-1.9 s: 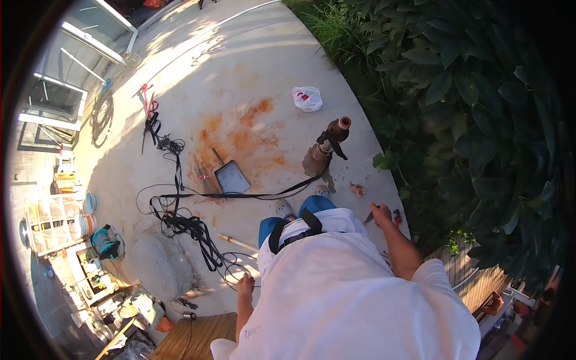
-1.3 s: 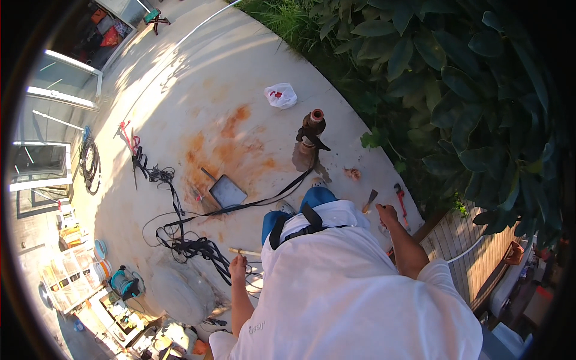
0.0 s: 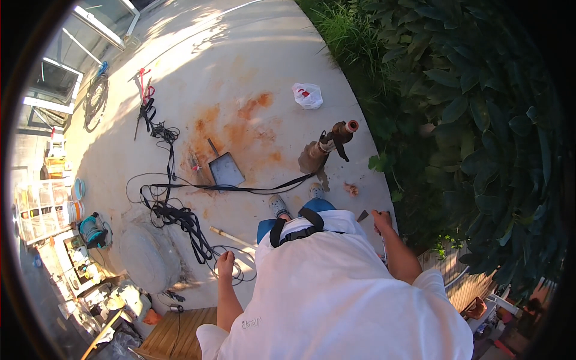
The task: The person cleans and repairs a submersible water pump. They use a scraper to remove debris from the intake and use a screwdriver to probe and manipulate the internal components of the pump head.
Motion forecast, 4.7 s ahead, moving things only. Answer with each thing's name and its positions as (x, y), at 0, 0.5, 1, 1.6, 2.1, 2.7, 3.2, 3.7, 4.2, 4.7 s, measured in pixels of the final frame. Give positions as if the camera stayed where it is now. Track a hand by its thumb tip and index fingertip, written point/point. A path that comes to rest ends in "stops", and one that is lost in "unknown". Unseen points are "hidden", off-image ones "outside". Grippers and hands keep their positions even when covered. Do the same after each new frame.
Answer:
left hand: (231, 251)/(235, 252) (245, 258)/(246, 258) (246, 256)/(246, 257) (243, 254)/(244, 254) (244, 256)/(246, 256) (244, 258)/(245, 258) (233, 257)/(240, 257) (199, 261)/(210, 241) (237, 255)/(240, 256) (244, 259)/(242, 260)
right hand: (373, 211)/(376, 220) (382, 207)/(386, 217) (384, 207)/(388, 216) (383, 217)/(386, 226) (383, 217)/(387, 226) (382, 212)/(385, 220) (382, 209)/(386, 218) (380, 205)/(385, 213) (380, 206)/(385, 214) (376, 209)/(379, 218)

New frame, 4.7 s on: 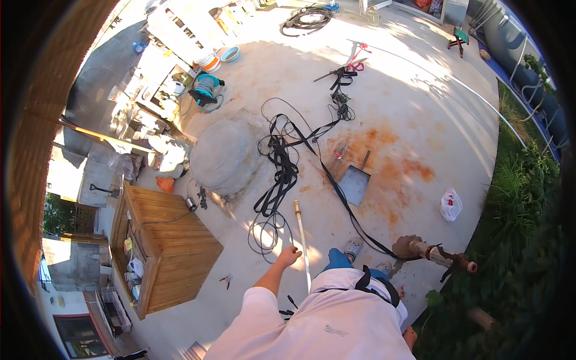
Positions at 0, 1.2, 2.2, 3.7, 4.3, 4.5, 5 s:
steel submersible pump: (432, 254) (429, 252) (408, 228) (399, 241) (395, 242) (405, 246) (409, 249)
green and yellow screwdriver: hidden hidden hidden (414, 289) (427, 270) stops
long black strap: (369, 239) (369, 239) (413, 249) (432, 230) (421, 234) (407, 238) (421, 252)
left hand: (302, 252)/(297, 249) (466, 266)/(470, 254) (420, 221)/(416, 211) (418, 239)/(417, 235) (428, 243)/(425, 235) (436, 247)/(434, 241) (440, 250)/(437, 243)
right hand: (411, 323)/(404, 331) (380, 352)/(374, 355) (392, 344)/(386, 347) (376, 300)/(377, 303) (392, 281)/(398, 280) (416, 257)/(422, 250) (424, 279)/(425, 275)

